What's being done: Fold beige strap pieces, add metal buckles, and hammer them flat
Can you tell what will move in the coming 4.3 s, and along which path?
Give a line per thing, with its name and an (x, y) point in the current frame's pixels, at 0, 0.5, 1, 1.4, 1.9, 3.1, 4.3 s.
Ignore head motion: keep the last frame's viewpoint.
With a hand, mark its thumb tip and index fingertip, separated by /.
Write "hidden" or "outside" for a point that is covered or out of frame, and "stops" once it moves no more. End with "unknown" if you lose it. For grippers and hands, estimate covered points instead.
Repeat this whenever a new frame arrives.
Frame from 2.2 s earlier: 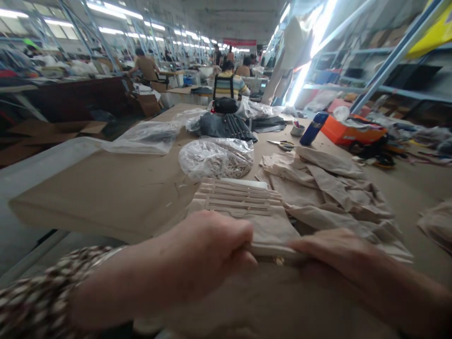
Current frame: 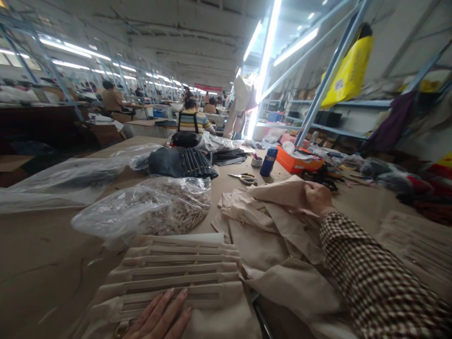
beige fabric piece with zipper: (286, 194) (281, 223) (211, 317) outside outside outside outside
right hand: (305, 184)/(302, 184) (301, 207)/(287, 194) (230, 317)/(218, 274) outside outside outside (289, 221)/(294, 224)

